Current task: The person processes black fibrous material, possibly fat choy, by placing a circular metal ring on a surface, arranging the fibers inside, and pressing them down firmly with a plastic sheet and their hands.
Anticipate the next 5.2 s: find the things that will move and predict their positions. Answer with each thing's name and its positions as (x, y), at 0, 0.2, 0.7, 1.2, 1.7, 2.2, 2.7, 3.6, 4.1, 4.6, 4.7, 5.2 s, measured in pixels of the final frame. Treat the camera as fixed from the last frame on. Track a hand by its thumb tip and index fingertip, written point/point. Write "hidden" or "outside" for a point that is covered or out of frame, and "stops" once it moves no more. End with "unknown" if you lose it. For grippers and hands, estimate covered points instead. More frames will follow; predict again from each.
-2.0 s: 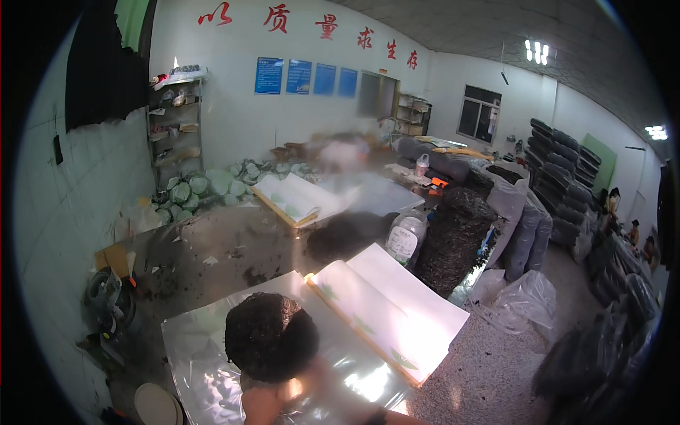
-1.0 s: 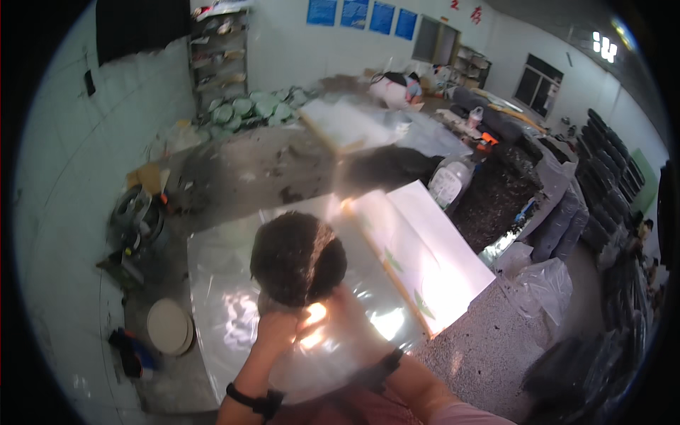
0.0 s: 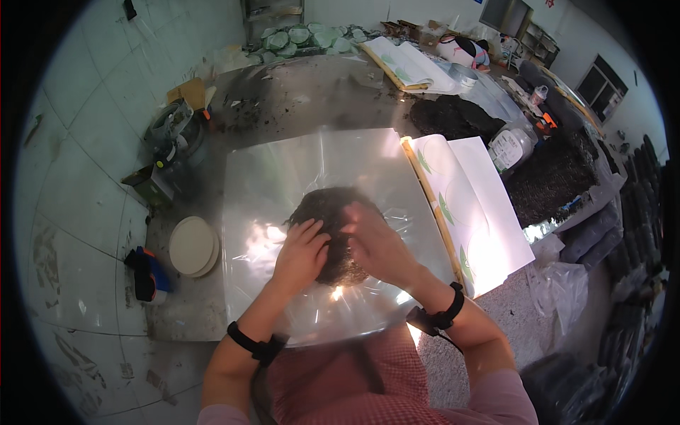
clear plastic wrapping sheet: (331, 242) (331, 242) (331, 242) (331, 242) (329, 240) (332, 244) (350, 219) (341, 203) (341, 213) (340, 231) stops
left hand: (325, 249)/(328, 239) (327, 252)/(327, 242) (289, 230)/(289, 218) (310, 238)/(306, 229) (250, 280)/(226, 271) (221, 272)/(225, 268) (319, 301)/(315, 267) (338, 238)/(328, 243) (342, 248)/(328, 250) (342, 231)/(329, 235) (344, 232)/(329, 228) (350, 242)/(340, 224)
right hand: (353, 248)/(348, 233) (337, 253)/(342, 231) (323, 258)/(313, 228) (322, 268)/(314, 243) (321, 263)/(314, 237) (326, 266)/(315, 250) (333, 279)/(318, 263) (334, 283)/(321, 269) (333, 286)/(322, 273) (336, 247)/(329, 235) (340, 241)/(333, 230) (384, 233)/(365, 226)

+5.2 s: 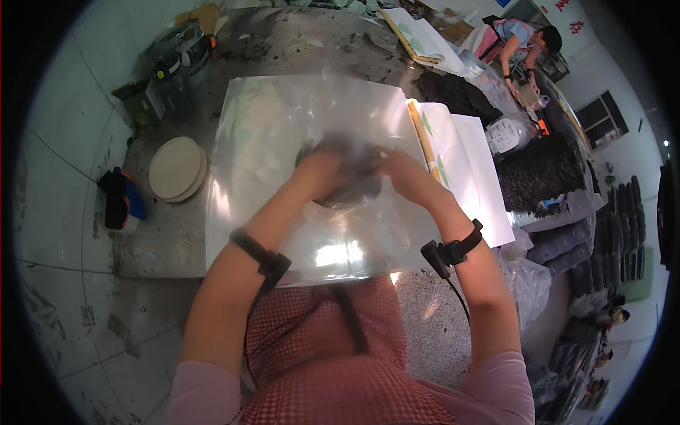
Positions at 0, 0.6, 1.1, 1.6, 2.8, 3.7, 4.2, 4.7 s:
round black fibrous cake: (340, 172) (324, 173) (324, 175) (323, 183) (327, 173) (313, 179) (310, 177) (314, 172)
circular metal ring mold: (340, 174) (324, 175) (323, 178) (326, 180) (331, 173) stops
clear plastic wrapping sheet: (340, 168) (335, 174) (332, 179) (331, 183) (325, 171) (309, 182) (308, 178) (313, 172)
white label backing sheet: (443, 165) (443, 165) (443, 165) (443, 165) (443, 165) (446, 164) (486, 173) (485, 180)
left hand: (347, 182)/(339, 163) (336, 194)/(331, 157) (328, 188)/(326, 162) (326, 182)/(327, 156) (321, 182)/(312, 178) (324, 192)/(324, 182) (312, 187)/(312, 178) (310, 182)/(312, 172)
right hand: (384, 178)/(366, 169) (378, 201)/(369, 196) (352, 194)/(356, 179) (379, 175)/(375, 172) (323, 193)/(323, 175) (432, 180)/(438, 161) (494, 220)/(501, 207) (472, 211)/(470, 219)

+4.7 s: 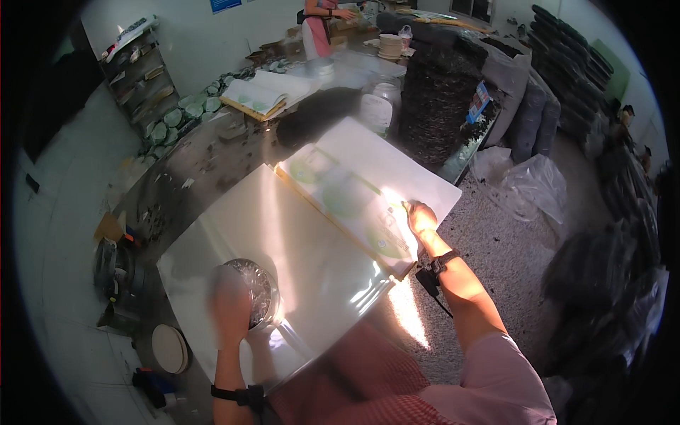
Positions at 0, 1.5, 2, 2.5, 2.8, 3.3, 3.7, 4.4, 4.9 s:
round black fibrous cake: (243, 294) (246, 291) (246, 289) (251, 296) (246, 297) (255, 269) (249, 298) hidden hidden
circular metal ring mold: (245, 295) (251, 298) (245, 291) (241, 298) (250, 301) (211, 321) (225, 300) (246, 294) (313, 239)
clear plastic wrapping sheet: (243, 294) (246, 291) (246, 289) (251, 296) (246, 297) (255, 269) (249, 298) hidden hidden
clear plastic wrapping sheet: (271, 276) (271, 276) (271, 276) (271, 276) (271, 276) (271, 276) (271, 276) (265, 283) (262, 287)
round green and white label: (390, 231) (241, 281) (251, 284) (257, 293) (249, 293) (256, 268) (252, 297) hidden hidden
left hand: (245, 304)/(243, 295) (262, 294)/(244, 278) (227, 315)/(222, 304) (235, 317)/(225, 305) (229, 321)/(212, 294) (215, 346)/(212, 341) (264, 380)/(256, 376) (273, 384)/(266, 379) (254, 369)/(254, 364)
right hand: (400, 203)/(407, 209) (233, 276)/(239, 260) (248, 295)/(230, 283) (257, 323)/(232, 304) (253, 313)/(235, 297) (284, 272)/(280, 252) (251, 242)/(246, 233) (273, 328)/(264, 317) (336, 278)/(333, 282)

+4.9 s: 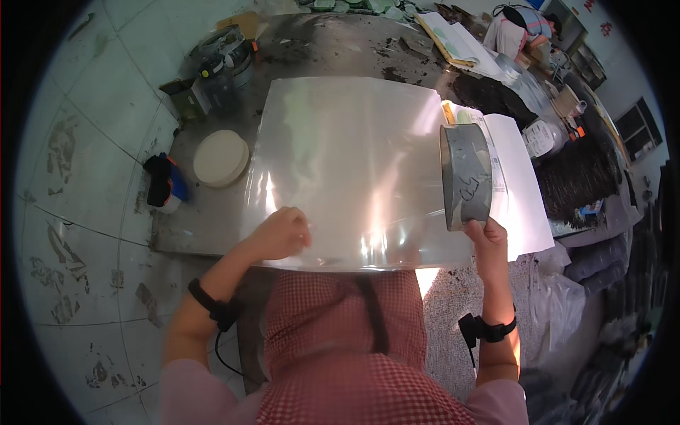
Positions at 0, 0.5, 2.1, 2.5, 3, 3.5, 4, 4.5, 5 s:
round black fibrous cake with ragged edge: hidden hidden (478, 96) (478, 96) (478, 96) (481, 97) (501, 89) (484, 112) (487, 158)
circular metal ring mold: (466, 177) (448, 207) (363, 165) stops
clear plastic wrapping sheet: (354, 175) (349, 174) (366, 164) stops
beige cardboard disc: (220, 156) (220, 156) (214, 160) (215, 162) (212, 168) (213, 167) (208, 172) (273, 151) (371, 168)
left hand: (301, 237)/(306, 232) (309, 226)/(299, 225) (220, 204)/(207, 184) (215, 199)/(206, 180) (215, 204)/(206, 186) (214, 205)/(207, 186) (209, 206)/(210, 190) (279, 161)/(293, 144) (348, 193)/(365, 183)
right hand: (467, 221)/(460, 222) (448, 270)/(446, 268) (480, 110)/(488, 97) (480, 110)/(484, 107) (461, 109)/(464, 97) (463, 102)/(463, 97) (505, 99)/(511, 92) (508, 156)/(514, 149) (509, 207)/(516, 198)

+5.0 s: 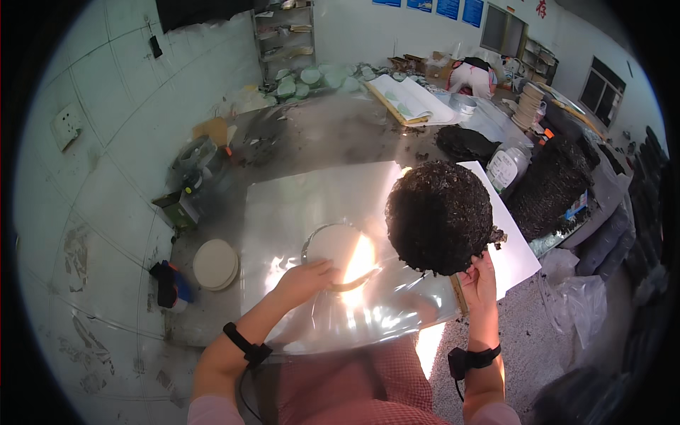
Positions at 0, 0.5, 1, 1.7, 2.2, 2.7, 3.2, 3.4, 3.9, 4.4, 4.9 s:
round black fibrous cake with ragged edge: (440, 218) (441, 229) (439, 227) (442, 234) (448, 234) (450, 234) (475, 193) (467, 196) (467, 201) (454, 173) (337, 256)
beige cardboard disc: (340, 256) (329, 246) (331, 243) (327, 247) (326, 249) (331, 244) (338, 248) (333, 258) (333, 264) (335, 260) hidden
left hand: (324, 284)/(337, 272) (336, 279)/(345, 249) (349, 281)/(352, 251) (339, 274)/(348, 247) (329, 286)/(342, 245) (336, 290)/(344, 244) (334, 279)/(348, 242) (335, 277)/(351, 240) (337, 285)/(342, 247) (354, 287)/(351, 248) (299, 244)/(302, 240)
right hand: (472, 255)/(477, 244) (469, 273)/(472, 251) (460, 266)/(466, 248) (469, 278)/(472, 264) (469, 277)/(474, 262) (468, 276)/(473, 263) (473, 225)/(479, 214) (469, 223)/(475, 211) (469, 230)/(474, 218) (477, 217)/(482, 205) (366, 298)/(350, 289)

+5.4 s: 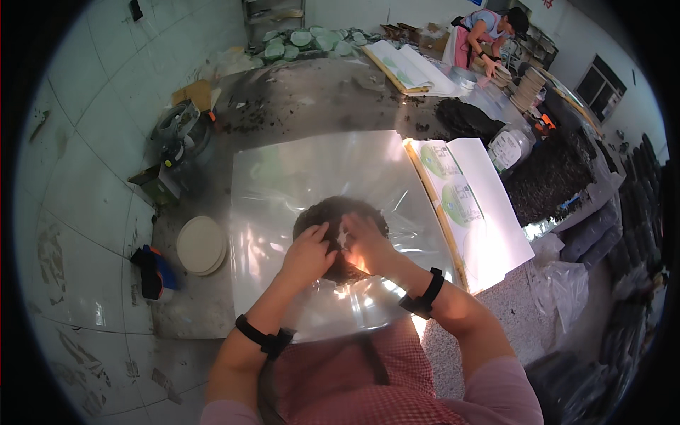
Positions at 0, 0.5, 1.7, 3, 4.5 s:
left hand: (333, 252)/(329, 241) (294, 235)/(294, 224) (253, 289)/(263, 279) (336, 257)/(337, 228) (341, 249)/(340, 230)
right hand: (345, 253)/(348, 239) (326, 260)/(316, 234) (336, 257)/(317, 234) (353, 303)/(359, 279) (332, 251)/(333, 232)

